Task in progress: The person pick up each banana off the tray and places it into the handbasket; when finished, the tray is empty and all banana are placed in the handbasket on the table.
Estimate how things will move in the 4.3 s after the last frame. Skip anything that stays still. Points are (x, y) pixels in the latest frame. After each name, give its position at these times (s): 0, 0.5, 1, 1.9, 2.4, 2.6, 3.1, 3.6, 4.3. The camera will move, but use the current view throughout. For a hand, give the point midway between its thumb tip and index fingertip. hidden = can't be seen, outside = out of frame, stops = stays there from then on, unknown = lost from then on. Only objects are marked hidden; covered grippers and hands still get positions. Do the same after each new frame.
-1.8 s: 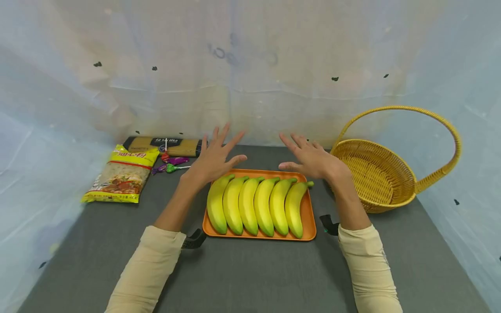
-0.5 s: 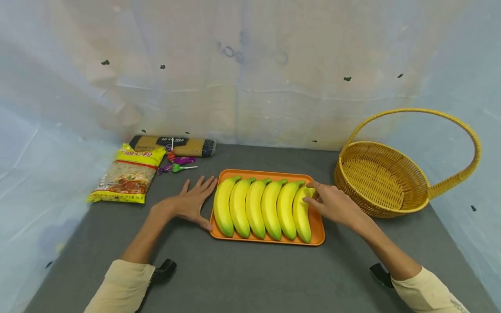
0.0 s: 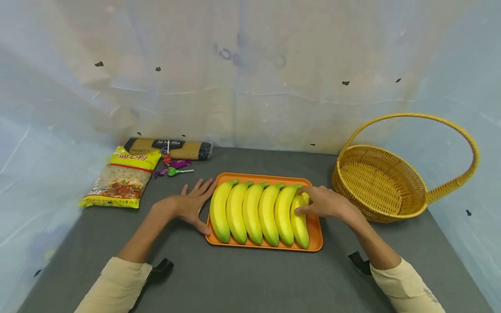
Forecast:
yellow banana: (297, 217) (299, 217) (303, 218) (312, 196) (349, 163) (363, 158) (385, 153) (377, 166) (373, 170)
right hand: (292, 204) (299, 202) (300, 210) (314, 192) (349, 164) (366, 159) (391, 156) (381, 170) (375, 175)

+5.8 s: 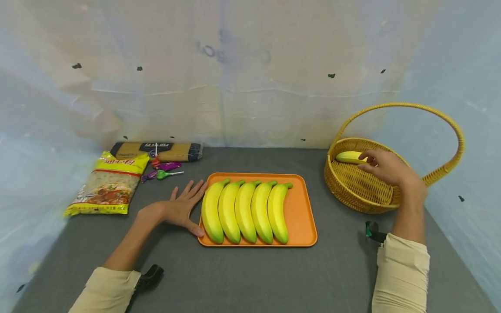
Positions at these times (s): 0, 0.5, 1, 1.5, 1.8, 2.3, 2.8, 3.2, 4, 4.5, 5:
yellow banana: (276, 211) (276, 211) (276, 211) (276, 212) (281, 212) (283, 207) (306, 171) (349, 150) (360, 168) stops
right hand: (356, 164) (333, 167) (291, 186) (276, 203) (277, 206) (280, 201) (308, 174) (351, 151) (365, 168) stops

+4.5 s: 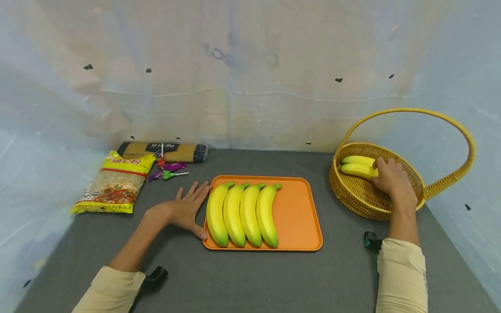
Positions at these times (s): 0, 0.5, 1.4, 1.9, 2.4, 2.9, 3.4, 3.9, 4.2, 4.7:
yellow banana: (265, 214) (265, 214) (265, 214) (265, 214) (267, 217) (269, 213) (289, 174) (341, 154) (375, 155) (370, 180)
right hand: (372, 173) (370, 171) (325, 175) (278, 199) (266, 213) (270, 208) (288, 175) (343, 159) (374, 157) (366, 180)

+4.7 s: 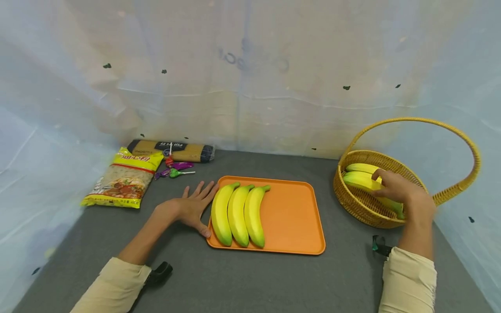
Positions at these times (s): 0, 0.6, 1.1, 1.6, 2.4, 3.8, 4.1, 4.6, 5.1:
yellow banana: (375, 184) (372, 190) (371, 194) stops
yellow banana: (252, 215) (252, 215) (252, 215) (252, 215) (252, 215) (300, 171) (346, 153) (378, 157) (380, 160)
right hand: (371, 187) (370, 191) (373, 184) (319, 181) (261, 210) (300, 173) (348, 154) (385, 157) (393, 163)

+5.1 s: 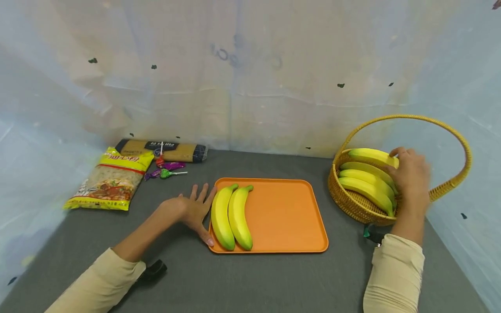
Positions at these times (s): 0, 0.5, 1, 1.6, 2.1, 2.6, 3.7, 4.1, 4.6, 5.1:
yellow banana: (377, 156) (373, 161) (368, 162) stops
yellow banana: (236, 217) (236, 217) (236, 217) (236, 217) (236, 217) (246, 219) (267, 183) (301, 160) (349, 150) (378, 154)
right hand: (387, 161) (386, 162) (387, 147) (344, 129) (251, 192) (243, 212) (271, 184) (303, 164) (353, 154) (387, 159)

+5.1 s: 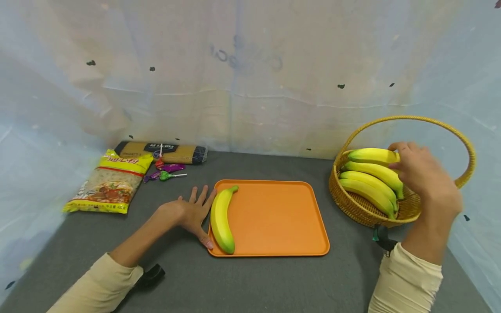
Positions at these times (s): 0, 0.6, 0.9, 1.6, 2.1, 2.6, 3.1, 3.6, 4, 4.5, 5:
yellow banana: (379, 156) (374, 173) (374, 178) stops
yellow banana: (219, 219) (219, 219) (219, 219) (219, 219) (219, 219) (220, 220) (264, 224) (276, 212) (324, 178) (386, 168) (381, 168)
right hand: (388, 160) (375, 175) (376, 178) (353, 169) (270, 191) (226, 232) (254, 212) (284, 209) (329, 185) (395, 171) (387, 167)

